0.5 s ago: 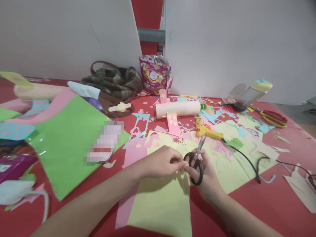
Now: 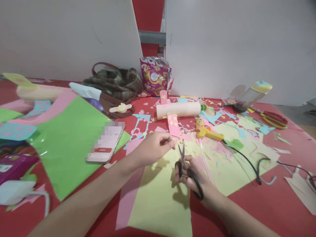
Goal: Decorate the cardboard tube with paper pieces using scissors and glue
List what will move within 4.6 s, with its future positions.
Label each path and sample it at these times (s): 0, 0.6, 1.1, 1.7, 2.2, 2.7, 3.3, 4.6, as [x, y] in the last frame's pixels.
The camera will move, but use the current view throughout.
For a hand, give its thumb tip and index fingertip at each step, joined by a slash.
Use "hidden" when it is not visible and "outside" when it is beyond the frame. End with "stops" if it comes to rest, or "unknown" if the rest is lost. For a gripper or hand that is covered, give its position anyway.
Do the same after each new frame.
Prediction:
tiny pink paper cutout: [177, 141] [179, 148] [180, 148] [179, 148] [179, 148] [179, 148] [181, 149] [184, 152]
left hand: [176, 142]/[173, 151] [177, 150]/[172, 159] [179, 150]/[175, 159] [176, 151]/[173, 160] [176, 151]/[172, 160] [177, 151]/[173, 159] [181, 150]/[178, 160] [185, 150]/[182, 163]
right hand: [188, 181]/[183, 165] [191, 180]/[181, 165] [192, 180]/[183, 166] [190, 176]/[183, 167] [188, 177]/[182, 169] [188, 177]/[183, 168] [189, 175]/[184, 167] [189, 173]/[183, 167]

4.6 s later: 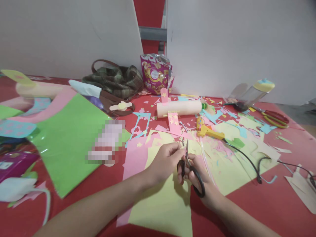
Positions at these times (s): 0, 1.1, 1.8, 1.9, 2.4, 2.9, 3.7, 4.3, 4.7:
black-handled scissors: [188, 165] [188, 165] [188, 164] [191, 163] [201, 159] [201, 158] [195, 161] [186, 167] [187, 167]
tiny pink paper cutout: [185, 150] [185, 151] [185, 151] [186, 153] [188, 163] [187, 161] [182, 150] [179, 146] [181, 147]
left hand: [186, 148]/[182, 161] [187, 150]/[184, 163] [186, 151]/[183, 163] [186, 152]/[184, 164] [189, 165]/[181, 172] [183, 153]/[180, 161] [183, 150]/[181, 158] [179, 146]/[174, 155] [180, 147]/[175, 156]
right hand: [190, 171]/[183, 165] [190, 172]/[183, 166] [188, 169]/[185, 162] [191, 168]/[188, 159] [189, 163]/[198, 153] [188, 163]/[198, 154] [187, 164]/[192, 156] [186, 175]/[183, 165] [188, 174]/[184, 165]

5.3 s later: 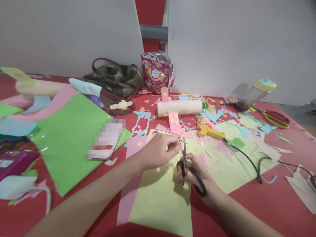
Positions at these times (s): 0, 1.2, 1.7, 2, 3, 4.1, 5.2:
black-handled scissors: [187, 167] [186, 167] [186, 167] [186, 166] [189, 165] [187, 164] [199, 158]
tiny pink paper cutout: [181, 147] [180, 146] [180, 146] [181, 146] [184, 147] [184, 149] [186, 163]
left hand: [178, 146]/[174, 155] [178, 147]/[172, 155] [178, 147]/[171, 153] [181, 148]/[174, 155] [185, 147]/[182, 157] [185, 147]/[182, 158] [180, 152]/[179, 161]
right hand: [188, 173]/[184, 164] [186, 174]/[183, 167] [186, 174]/[183, 167] [188, 173]/[184, 166] [190, 170]/[186, 164] [187, 168]/[186, 163] [188, 161]/[195, 155]

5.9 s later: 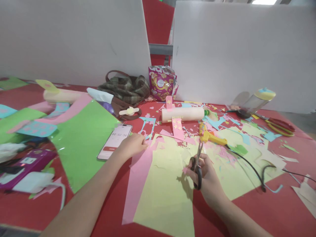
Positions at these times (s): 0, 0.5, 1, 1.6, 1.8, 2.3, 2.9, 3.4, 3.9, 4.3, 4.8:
small yellow paper square: hidden [167, 146] [168, 151] [184, 158] [184, 158] [184, 160] stops
left hand: [146, 144]/[141, 149] [162, 162]/[162, 153] [166, 149]/[164, 153] [180, 160]/[179, 163] [182, 161]/[181, 165] [185, 167]/[180, 166] [184, 166]/[181, 163] [185, 167]/[182, 165] [186, 168]/[181, 167] [185, 169]/[184, 167] [186, 165]/[184, 167]

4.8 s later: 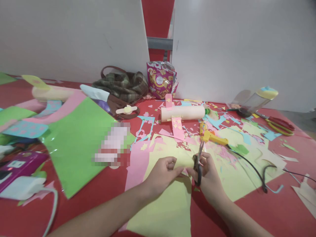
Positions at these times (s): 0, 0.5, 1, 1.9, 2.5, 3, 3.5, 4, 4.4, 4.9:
tiny pink paper cutout: [185, 172] [187, 174] [185, 176] [185, 171] [186, 173] [186, 173] [184, 174] [184, 172] [186, 173] [176, 157]
small yellow paper square: [184, 162] [182, 164] [182, 166] [184, 162] [183, 164] [182, 164] [183, 164] [183, 162] [181, 163] [173, 150]
left hand: [187, 168]/[185, 170] [189, 172]/[184, 170] [189, 175]/[188, 174] [187, 168]/[185, 166] [189, 171]/[188, 167] [188, 171]/[187, 168] [186, 169]/[186, 168] [186, 167]/[183, 169] [190, 170]/[189, 178] [178, 154]/[178, 167]
right hand: [187, 170]/[197, 159] [187, 169]/[196, 161] [183, 176]/[193, 164] [188, 167]/[196, 159] [189, 168]/[197, 161] [189, 167]/[197, 161] [187, 169]/[195, 160] [187, 170]/[196, 159] [188, 167]/[196, 159] [193, 166]/[191, 163]

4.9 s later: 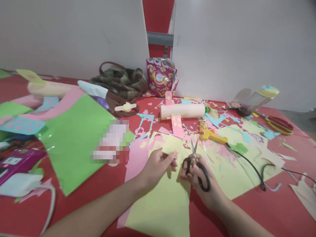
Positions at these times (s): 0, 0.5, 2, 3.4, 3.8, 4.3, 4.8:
black-handled scissors: [195, 164] [186, 175] [185, 177] [180, 184] [178, 185] [178, 191] [178, 195]
tiny pink paper cutout: [176, 155] [176, 156] [178, 159] [170, 165] [165, 169] [161, 174] [157, 178]
small yellow paper square: [173, 147] [173, 147] [178, 151] [174, 157] [171, 160] [168, 166] [166, 170]
left hand: [178, 152]/[177, 165] [177, 153]/[176, 166] [178, 157]/[173, 167] [171, 165]/[164, 171] [167, 169]/[164, 176] [163, 175]/[156, 180] [160, 180]/[151, 182]
right hand: [193, 164]/[191, 161] [184, 178]/[184, 174] [181, 181]/[181, 176] [177, 189]/[177, 183] [176, 196]/[176, 187] [176, 200]/[176, 192] [174, 209]/[172, 197]

